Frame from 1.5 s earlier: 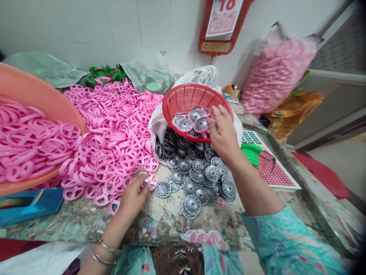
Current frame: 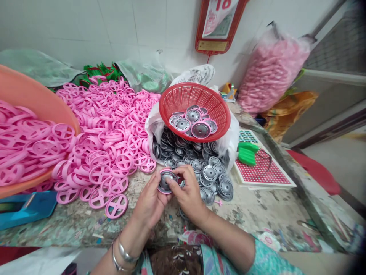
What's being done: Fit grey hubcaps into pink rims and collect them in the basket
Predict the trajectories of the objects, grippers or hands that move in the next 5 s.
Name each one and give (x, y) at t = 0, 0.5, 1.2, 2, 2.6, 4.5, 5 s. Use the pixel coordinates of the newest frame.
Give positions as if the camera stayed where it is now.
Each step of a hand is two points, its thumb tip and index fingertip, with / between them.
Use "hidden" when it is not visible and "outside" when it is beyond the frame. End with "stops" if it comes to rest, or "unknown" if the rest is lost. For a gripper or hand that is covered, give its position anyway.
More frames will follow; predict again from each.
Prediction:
pink wheel rim: (166, 183) (164, 185) (195, 115) (195, 115) (195, 115) hidden hidden
grey hubcap: (168, 180) (164, 187) (195, 115) (195, 115) (195, 115) hidden hidden
pink wheel rim: hidden hidden (126, 167) (149, 177) (160, 186) (204, 108) (196, 130)
grey hubcap: hidden hidden hidden (172, 176) (168, 179) (203, 108) (196, 129)
pink wheel rim: (117, 206) (117, 206) (117, 206) (117, 206) (117, 206) (118, 205) (132, 194)
left hand: (160, 172)/(167, 169) (162, 176)/(164, 175) (125, 172)/(123, 163) (144, 169)/(155, 166) (158, 175)/(158, 174) (118, 203)/(117, 193) (132, 208)/(130, 202)
right hand: (171, 178)/(172, 174) (165, 183)/(158, 180) (202, 115)/(213, 95) (167, 193)/(163, 188) (180, 189)/(171, 181) (207, 120)/(208, 107) (188, 193)/(179, 188)

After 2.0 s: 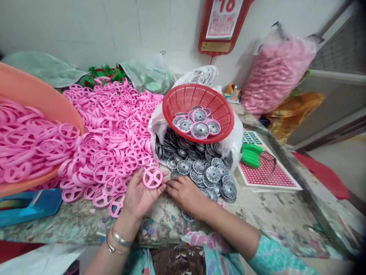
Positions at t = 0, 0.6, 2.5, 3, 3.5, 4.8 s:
pink wheel rim: (153, 177) (163, 186) (208, 110) (200, 131) stops
grey hubcap: (175, 176) (171, 180) (207, 109) (200, 130) stops
pink wheel rim: (118, 205) (118, 205) (121, 204) (135, 193) (144, 191) (178, 190)
grey hubcap: (192, 207) (192, 207) (192, 207) (192, 207) (187, 206) (176, 191)
left hand: (148, 169)/(158, 166) (161, 175)/(161, 174) (122, 202)/(121, 192) (135, 207)/(133, 201) (149, 194)/(143, 180) (171, 180)/(175, 181)
right hand: (170, 194)/(166, 189) (184, 190)/(174, 182) (211, 121)/(212, 108) (191, 194)/(182, 189) (190, 216)/(186, 199) (178, 184)/(168, 180)

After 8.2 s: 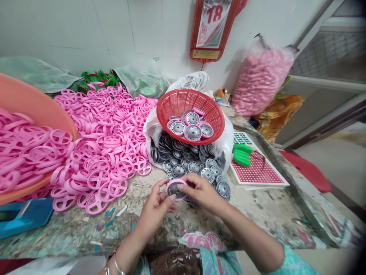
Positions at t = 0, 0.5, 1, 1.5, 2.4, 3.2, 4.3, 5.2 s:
pink wheel rim: (177, 189) (201, 117) (206, 120) stops
pink wheel rim: hidden hidden (141, 165) (141, 165) (165, 189) (167, 195) (176, 116) (176, 116)
grey hubcap: hidden hidden (178, 171) (177, 173) (176, 180) (166, 197) hidden hidden
pink wheel rim: hidden hidden hidden hidden (144, 171) (144, 171) (144, 171) (164, 182)
left hand: (176, 195)/(169, 183) (174, 200)/(172, 193) (170, 197)/(169, 190) (146, 177)/(148, 176) (162, 181)/(164, 178) (164, 182)/(171, 182) (148, 181)/(150, 177) (159, 182)/(157, 182)
right hand: (179, 184)/(178, 184) (203, 129)/(206, 116) (187, 177)/(181, 172) (177, 180)/(173, 168) (180, 173)/(181, 175) (169, 191)/(166, 183) (184, 164)/(179, 157) (193, 175)/(189, 170)

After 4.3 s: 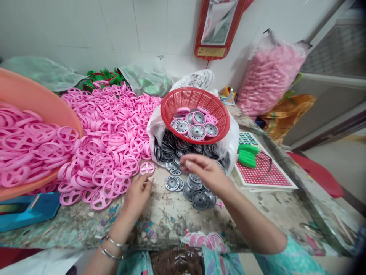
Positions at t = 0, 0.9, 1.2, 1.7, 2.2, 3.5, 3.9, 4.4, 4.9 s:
pink wheel rim: (147, 169) (167, 180) (171, 180) (161, 176) (175, 182) (204, 111) stops
pink wheel rim: hidden hidden hidden hidden hidden (131, 165) (135, 164) (172, 184) (180, 192)
grey hubcap: hidden hidden hidden hidden hidden (189, 185) (190, 185) (188, 184) (180, 194)
left hand: (152, 180)/(153, 175) (162, 181)/(160, 180) (165, 180)/(165, 179) (155, 178)/(155, 175) (170, 181)/(166, 182) (133, 170)/(132, 162) (143, 167)/(134, 155) (167, 178)/(176, 177) (177, 185)/(181, 184)
right hand: (187, 163)/(183, 156) (197, 175)/(193, 169) (194, 171)/(189, 169) (180, 192)/(175, 185) (180, 179)/(180, 174) (201, 172)/(197, 165) (195, 193)/(190, 184) (191, 181)/(186, 176) (181, 190)/(180, 184)

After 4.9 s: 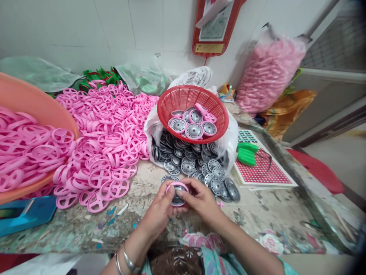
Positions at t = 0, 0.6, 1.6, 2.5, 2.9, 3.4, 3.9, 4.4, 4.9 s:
pink wheel rim: (177, 193) (192, 133) (173, 119) stops
grey hubcap: (177, 195) (192, 132) (173, 118) stops
pink wheel rim: hidden hidden (125, 180) (179, 194) (176, 201) (193, 130) (193, 125) stops
grey hubcap: hidden (198, 202) (195, 201) (179, 195) (176, 202) (193, 129) (193, 123) stops
pink wheel rim: hidden hidden hidden (123, 197) (123, 197) (127, 195) (133, 195) (162, 198) (166, 203)
grey hubcap: hidden hidden hidden hidden (233, 189) (233, 190) (233, 190) (233, 190) (235, 200)
left hand: (174, 186)/(178, 185) (149, 181)/(149, 172) (129, 178)/(128, 176) (173, 194)/(171, 192) (175, 198)/(169, 195) (137, 192)/(137, 181) (140, 193)/(138, 184) (162, 195)/(165, 188) (165, 193)/(167, 191)
right hand: (179, 191)/(178, 185) (201, 143)/(202, 134) (197, 208)/(189, 191) (182, 193)/(183, 185) (176, 200)/(175, 188) (199, 150)/(200, 135) (219, 181)/(215, 176) (230, 193)/(226, 180) (228, 194)/(234, 196)

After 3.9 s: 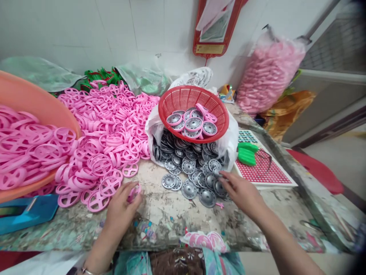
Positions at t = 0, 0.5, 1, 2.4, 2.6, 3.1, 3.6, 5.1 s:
pink wheel rim: (135, 194) (164, 197) (167, 202) (172, 211) (173, 212) (191, 151) (187, 124) (187, 124)
grey hubcap: (234, 190) (234, 190) (236, 200) (172, 211) (173, 214) (191, 151) (187, 123) (187, 123)
pink wheel rim: hidden (123, 199) (123, 199) (123, 199) (123, 199) (123, 199) (125, 198) (177, 204)
grey hubcap: hidden hidden hidden hidden hidden (206, 211) (204, 209) (177, 205)
left hand: (142, 192)/(139, 183) (164, 193)/(167, 187) (166, 192)/(168, 190) (168, 192)/(173, 198) (175, 197)/(175, 205) (154, 195)/(155, 188) (133, 202)/(130, 198) (171, 202)/(168, 201)
right hand: (220, 181)/(216, 175) (231, 193)/(227, 180) (228, 193)/(234, 196) (172, 208)/(172, 200) (175, 208)/(173, 195) (201, 161)/(198, 147) (202, 205)/(195, 197) (180, 200)/(180, 194)

